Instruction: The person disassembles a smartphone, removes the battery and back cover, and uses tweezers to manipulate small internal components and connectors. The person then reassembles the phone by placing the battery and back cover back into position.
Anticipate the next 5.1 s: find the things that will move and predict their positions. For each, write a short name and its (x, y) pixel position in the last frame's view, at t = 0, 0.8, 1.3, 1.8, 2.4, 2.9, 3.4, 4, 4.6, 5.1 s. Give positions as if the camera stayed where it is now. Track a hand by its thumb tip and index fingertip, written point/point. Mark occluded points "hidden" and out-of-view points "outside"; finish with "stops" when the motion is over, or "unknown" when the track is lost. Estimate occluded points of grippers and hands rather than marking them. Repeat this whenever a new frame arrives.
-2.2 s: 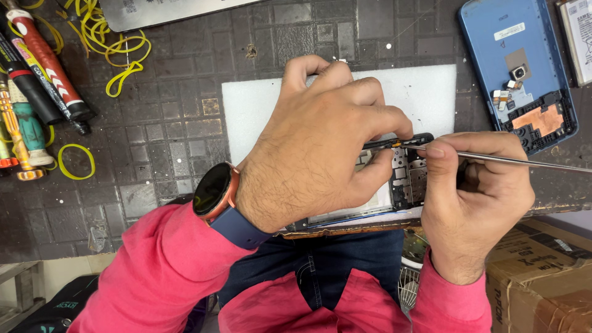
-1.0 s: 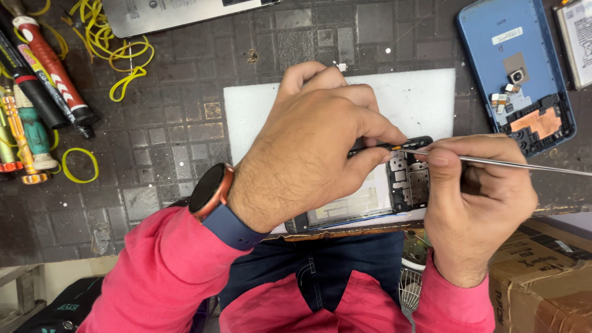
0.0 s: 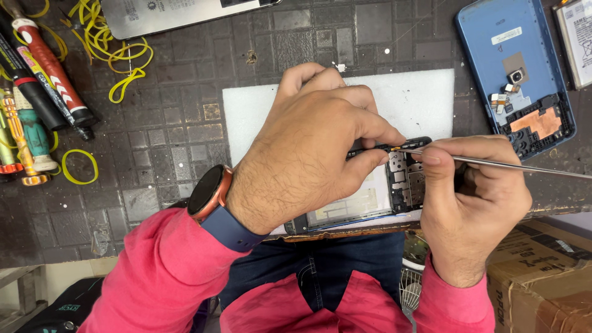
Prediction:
metal tweezers: (501, 166) (502, 166) (516, 162) (513, 164) (513, 168) (525, 168) (519, 166) (523, 160) stops
left hand: (382, 159)/(398, 147) (382, 160)/(397, 145) (385, 164)/(390, 145) (387, 163)/(389, 146) (391, 165)/(390, 145) (392, 160)/(392, 142) (393, 160)/(392, 145) (395, 161)/(389, 144) (390, 164)/(392, 147) (397, 156)/(394, 147)
right hand: (430, 142)/(441, 147) (432, 143)/(443, 152) (455, 137)/(469, 136) (449, 140)/(465, 137) (443, 142)/(454, 145) (455, 140)/(465, 145) (448, 143)/(457, 143) (454, 142)/(466, 135) (455, 143)/(466, 141) (454, 141)/(467, 141)

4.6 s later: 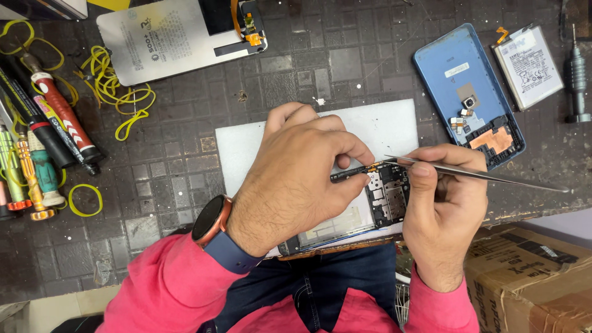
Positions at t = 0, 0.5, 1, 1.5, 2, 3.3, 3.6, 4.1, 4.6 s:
metal tweezers: (476, 175) (476, 176) (477, 176) (480, 178) (498, 185) (424, 191) (446, 197) (438, 187) (456, 201)
small orange flex cable: (373, 167) (375, 166) (378, 167) (382, 157) (387, 145) (398, 177) (397, 177) (397, 178) (395, 181)
left hand: (365, 183)/(365, 168) (370, 177)/(366, 168) (370, 175)/(368, 173) (370, 179)/(367, 181) (383, 155)/(377, 141) (397, 186)/(400, 168) (397, 190)/(398, 172) (399, 188)/(401, 175) (396, 168)/(392, 153)
right hand: (419, 162)/(429, 159) (418, 160)/(430, 159) (421, 162)/(432, 160) (426, 164)/(431, 157) (450, 171)/(442, 166) (388, 176)/(405, 166) (393, 180)/(410, 171) (400, 179)/(410, 172) (406, 181)/(419, 176)

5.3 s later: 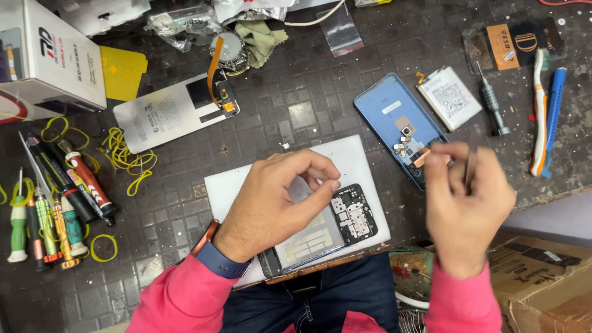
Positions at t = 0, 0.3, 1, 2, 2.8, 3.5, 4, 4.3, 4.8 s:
metal tweezers: (470, 168) (447, 123) (436, 91) (429, 143) stops
white phone battery: (450, 98) (450, 98) (450, 98) (450, 98) (440, 98) (448, 124) (314, 231) (302, 242) (291, 250)
small orange flex cable: (421, 159) (420, 131) hidden (384, 113) stops
left hand: (334, 189)/(330, 179) (337, 191)/(333, 180) (335, 189)/(333, 177) (330, 192)/(327, 181) (297, 159)/(289, 146) (286, 153)/(276, 141) (279, 149)/(274, 142) (275, 150)/(271, 144) (287, 197)/(290, 196)
right hand: (435, 157)/(441, 156) (433, 135)/(437, 125) (422, 111)/(429, 98) (468, 153)/(463, 141) (433, 110)/(468, 82) (455, 134)/(462, 119) (350, 236)/(365, 216) (338, 252)/(357, 235) (327, 259)/(343, 236)

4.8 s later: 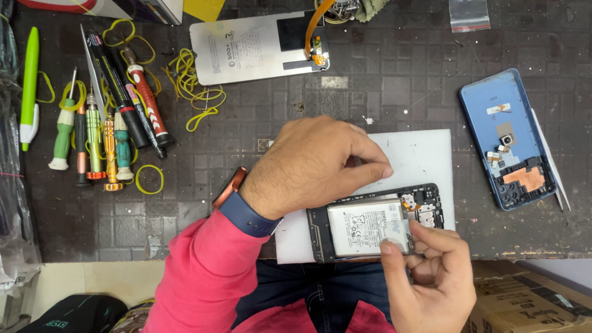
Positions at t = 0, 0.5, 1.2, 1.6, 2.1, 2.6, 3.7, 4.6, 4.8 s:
black phone chassis: (375, 223) (375, 223) (378, 222) (382, 222) (381, 221) (382, 212) (380, 209) stops
white phone battery: (368, 228) (367, 226) (369, 225) (375, 213) stops
left hand: (387, 173)/(384, 172) (387, 183)/(380, 180) (367, 215)/(378, 187) (392, 183)/(383, 178) (399, 173)/(385, 170) (406, 168)/(389, 164) (410, 168)/(393, 163) (406, 165)/(389, 162) (409, 163)/(392, 161)
right hand: (390, 245)/(417, 228) (412, 249)/(420, 235) (436, 242)/(442, 235) (397, 255)/(464, 218) (394, 254)/(469, 216) (391, 246)/(454, 217) (397, 245)/(444, 222) (515, 215)/(544, 168) (514, 218)/(539, 168)

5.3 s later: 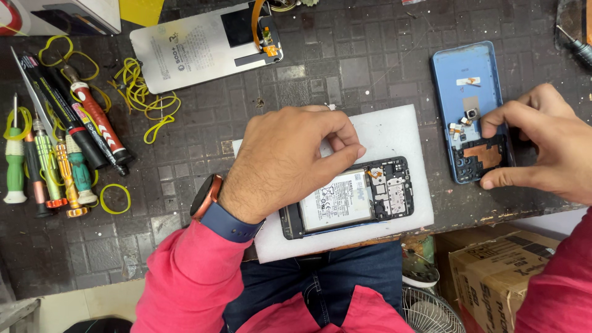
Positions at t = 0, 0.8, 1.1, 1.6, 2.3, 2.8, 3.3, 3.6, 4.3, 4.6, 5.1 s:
blue phone back cover: (470, 112) (466, 111) (473, 118) (472, 117) (478, 122) (388, 154) (333, 192) (331, 193) (329, 191) (328, 197) (329, 198)
left hand: (360, 150)/(346, 151) (411, 143)/(425, 113) (416, 145)/(422, 117) (405, 127)/(402, 105) (406, 118)/(400, 93) outside/(309, 10) (373, 137)/(355, 109) (335, 173)/(340, 148) (340, 158)/(339, 150) (338, 168)/(333, 156) (335, 167)/(330, 160)
right hand: (486, 186)/(489, 134) (479, 186)/(482, 132) (483, 186)/(494, 132) (442, 187)/(466, 187) (478, 198)/(485, 209) (432, 217)/(438, 214) (404, 226)/(397, 215) (406, 226)/(395, 214) (407, 222)/(394, 210) stops

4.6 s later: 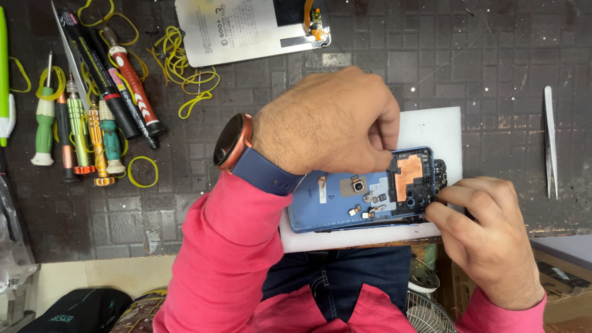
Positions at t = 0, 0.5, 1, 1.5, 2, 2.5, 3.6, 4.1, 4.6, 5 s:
blue phone back cover: (361, 190) (360, 190) (362, 192) (373, 191) (368, 194) stops
left hand: (381, 159)/(377, 147) (375, 158)/(370, 151) (371, 165)/(371, 151) (376, 162)/(371, 144) (373, 170)/(372, 145) (365, 172)/(375, 145) (370, 174)/(371, 147) (372, 165)/(369, 147) (376, 161)/(372, 146) (382, 162)/(376, 145)
right hand: (438, 221)/(430, 208) (437, 222)/(429, 208) (434, 207)/(442, 202) (466, 189)/(469, 195) (391, 180)/(427, 140) (391, 171)/(423, 140) (381, 167)/(403, 159) (390, 167)/(407, 174) (395, 167)/(408, 173) (418, 182)/(432, 169)

